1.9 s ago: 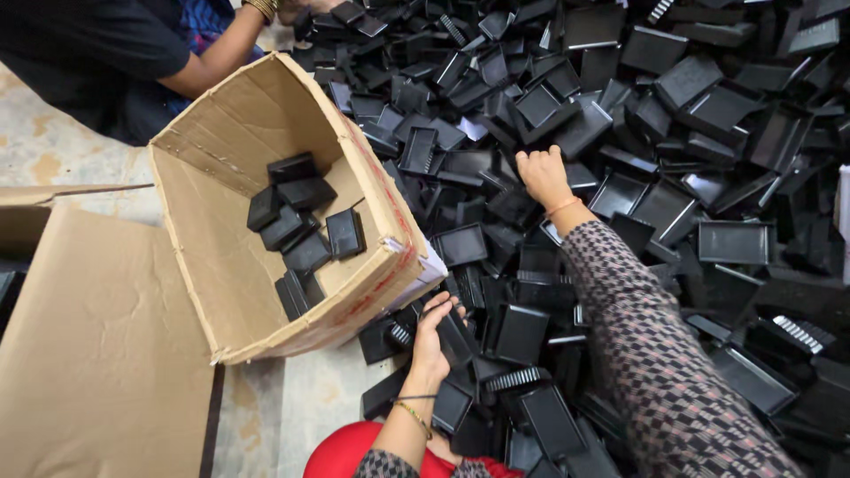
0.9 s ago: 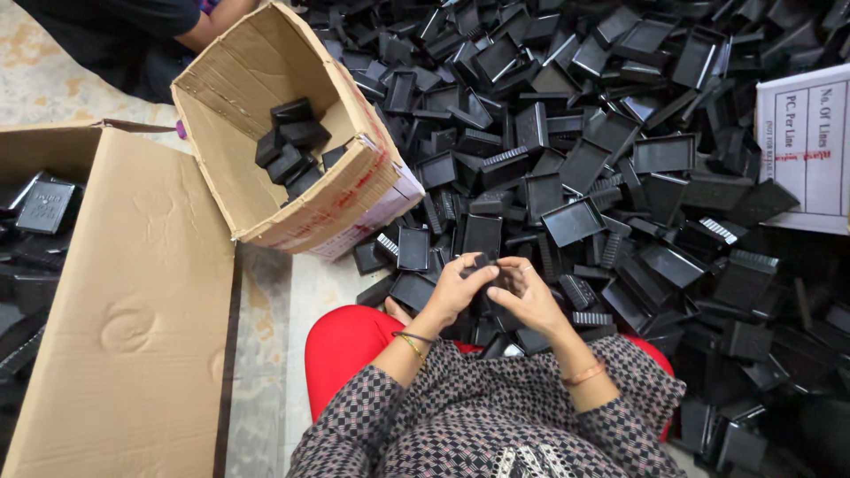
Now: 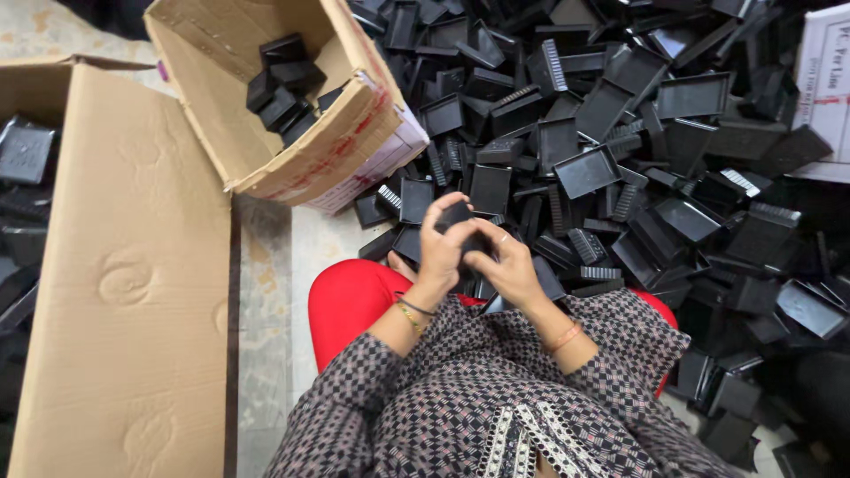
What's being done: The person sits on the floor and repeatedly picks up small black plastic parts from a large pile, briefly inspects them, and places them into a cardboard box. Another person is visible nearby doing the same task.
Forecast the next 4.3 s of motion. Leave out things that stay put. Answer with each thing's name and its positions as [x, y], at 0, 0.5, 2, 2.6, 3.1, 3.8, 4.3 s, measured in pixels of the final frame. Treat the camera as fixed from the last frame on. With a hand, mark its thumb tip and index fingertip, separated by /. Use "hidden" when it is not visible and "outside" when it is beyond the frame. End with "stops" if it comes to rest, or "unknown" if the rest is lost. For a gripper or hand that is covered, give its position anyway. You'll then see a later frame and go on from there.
black plastic case: [460, 226] [426, 198] hidden hidden hidden hidden hidden
black plastic case: hidden hidden [438, 182] [472, 196] [485, 222] [487, 225] [360, 99]
left hand: [474, 224]/[463, 197] [410, 180]/[410, 178] [437, 165]/[443, 147] [475, 193]/[462, 181] [449, 193]/[467, 182] [485, 214]/[482, 189] [353, 100]/[320, 95]
right hand: [472, 256]/[477, 224] [566, 162]/[594, 129] [492, 130]/[490, 108] [479, 212]/[487, 199] [483, 252]/[492, 223] [500, 241]/[496, 223] [490, 179]/[500, 150]

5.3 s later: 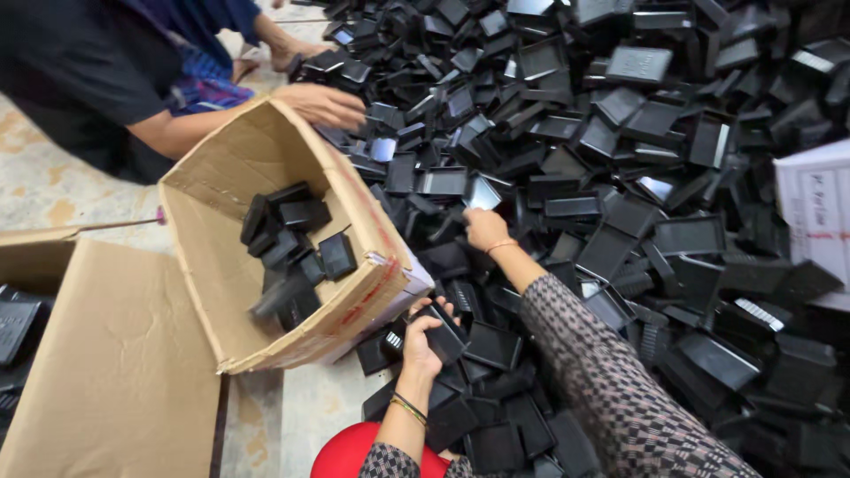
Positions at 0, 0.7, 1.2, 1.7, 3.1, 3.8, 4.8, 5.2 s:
black plastic case: [444, 333] [556, 393] [543, 420] [506, 388] hidden hidden hidden hidden
black plastic case: hidden hidden hidden hidden [540, 372] [523, 428] hidden hidden
black plastic case: hidden hidden hidden hidden hidden hidden [519, 427] [471, 419]
left hand: [436, 318]/[428, 301] [528, 355]/[537, 346] [548, 399]/[531, 357] [530, 421]/[514, 395] [543, 369]/[539, 355] [536, 417]/[513, 374] [531, 392]/[523, 343] [462, 369]/[465, 370]
right hand: [475, 235]/[477, 224] [556, 429]/[570, 379] [562, 444]/[552, 403] [543, 389]/[535, 371] [562, 399]/[576, 379] outside/[535, 430] [533, 357]/[528, 343] [532, 354]/[529, 332]

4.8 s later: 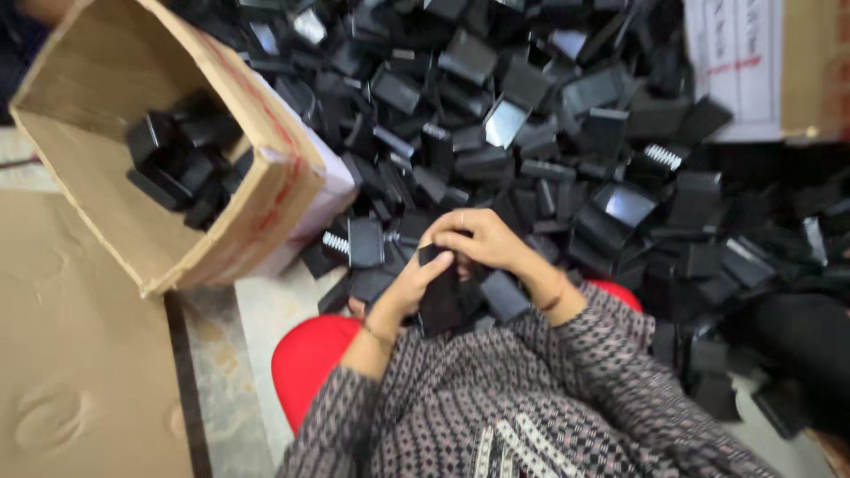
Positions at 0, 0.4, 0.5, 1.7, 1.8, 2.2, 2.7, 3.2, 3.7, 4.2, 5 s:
black plastic case: [440, 285] [403, 290] [428, 280] [429, 289] [430, 295] hidden hidden hidden hidden hidden hidden
black plastic case: hidden hidden hidden hidden hidden hidden [443, 298] [445, 250] [466, 263] [443, 283] hidden
left hand: [445, 253]/[439, 213] [388, 249]/[393, 251] [404, 243]/[416, 241] [383, 254]/[406, 264] [400, 267]/[403, 278] [174, 124]/[49, 119] [444, 261]/[447, 238] [416, 254]/[427, 253] [427, 221]/[456, 222] [407, 247]/[424, 263] [439, 244]/[421, 215]
right hand: [446, 223]/[440, 212] [448, 222]/[442, 202] [445, 267]/[439, 239] [442, 317]/[445, 286] [442, 309]/[444, 284] [469, 233]/[467, 222] [441, 233]/[436, 225] [467, 231]/[459, 215] [484, 289]/[480, 256] [467, 302]/[473, 276] [456, 259]/[454, 251]

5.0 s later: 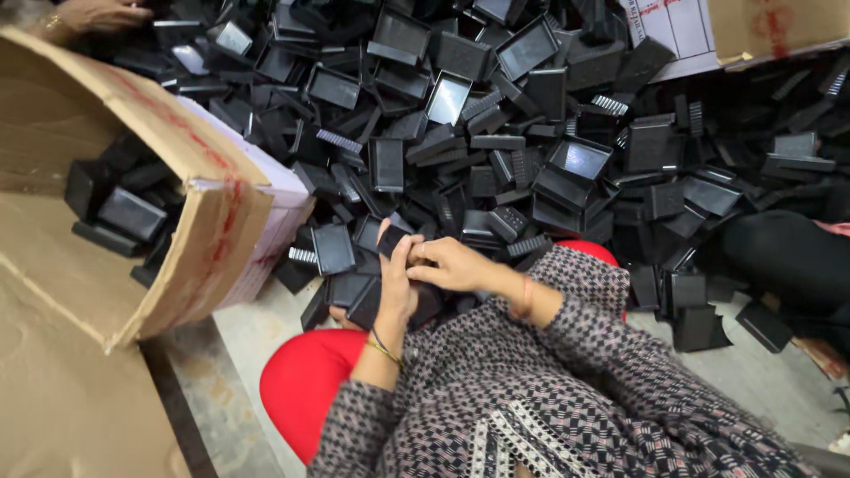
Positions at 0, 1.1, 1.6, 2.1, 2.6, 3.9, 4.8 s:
black plastic case: [397, 247] [405, 247] [510, 239] [595, 237] [598, 226] hidden hidden
left hand: [401, 239]/[379, 213] [403, 225]/[393, 211] [490, 230]/[478, 207] [595, 226]/[576, 206] [586, 217]/[578, 189] [462, 327]/[470, 296] [571, 225]/[580, 204]
right hand: [421, 250]/[418, 242] [476, 157]/[480, 137] [528, 284]/[527, 236] [594, 274]/[609, 233] [612, 250]/[607, 226] [636, 330]/[638, 333] [616, 247]/[618, 240]

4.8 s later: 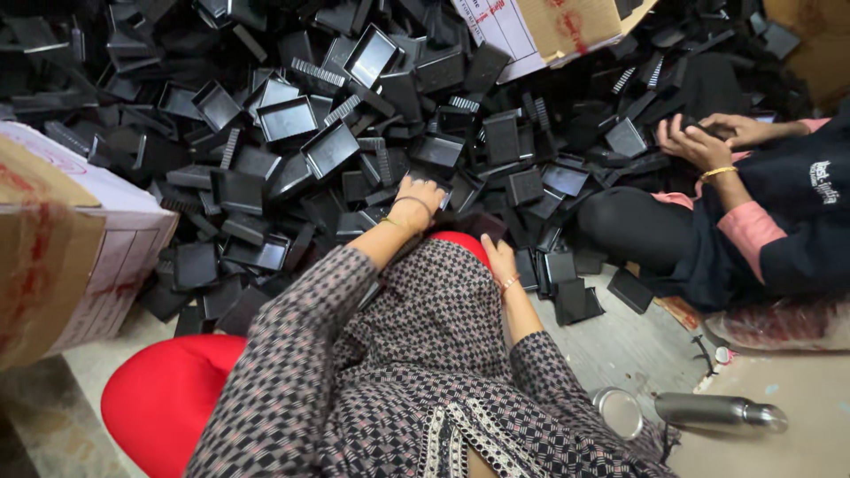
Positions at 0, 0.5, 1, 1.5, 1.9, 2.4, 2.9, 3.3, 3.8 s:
black plastic case: hidden [284, 176] [294, 233] [285, 246] [270, 261] [256, 258] [249, 267] outside hidden
left hand: [434, 217]/[439, 196] [281, 169]/[267, 159] [266, 221]/[279, 205] [233, 240]/[214, 220] [220, 245]/[248, 225] [238, 249]/[226, 224] [214, 260]/[214, 253] outside [213, 180]/[187, 163]
right hand: [478, 233]/[483, 227] [394, 180]/[404, 167] [308, 266]/[303, 219] [287, 278]/[287, 236] [273, 294]/[268, 251] [285, 263]/[277, 247] [273, 278]/[265, 260] [282, 227]/[282, 212] [272, 133]/[273, 132]

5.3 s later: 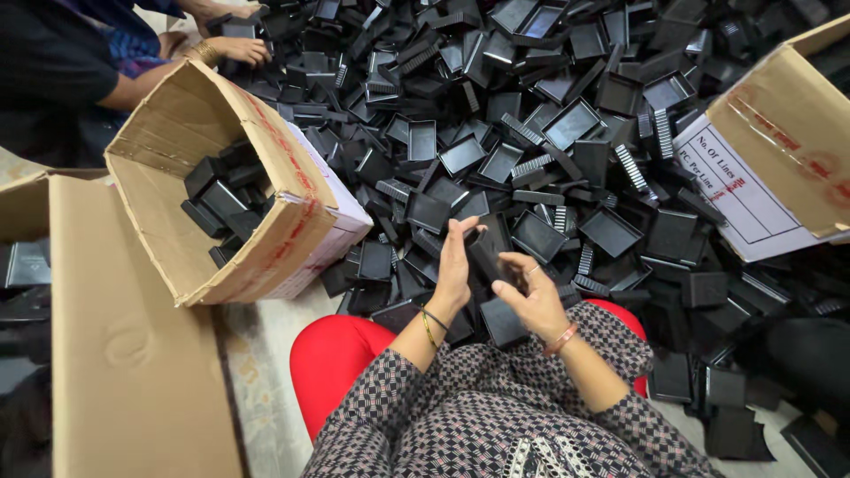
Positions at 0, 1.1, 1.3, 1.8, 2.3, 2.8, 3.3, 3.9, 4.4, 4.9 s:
black plastic case: [489, 255] [492, 257] [499, 254] [423, 271] hidden hidden hidden hidden hidden hidden
black plastic case: hidden hidden hidden hidden hidden [505, 251] [455, 285] [504, 277] [477, 271] hidden
left hand: [456, 226]/[479, 222] [494, 246]/[487, 215] [489, 248]/[482, 217] [406, 263]/[391, 262] unknown
right hand: [492, 286]/[498, 256] [512, 275]/[511, 251] [505, 280]/[503, 260] [468, 285]/[470, 258] [555, 188]/[578, 178] [558, 225]/[581, 201] [575, 227]/[577, 216] [526, 300]/[536, 274] [482, 307]/[491, 282] [555, 227]/[571, 214]

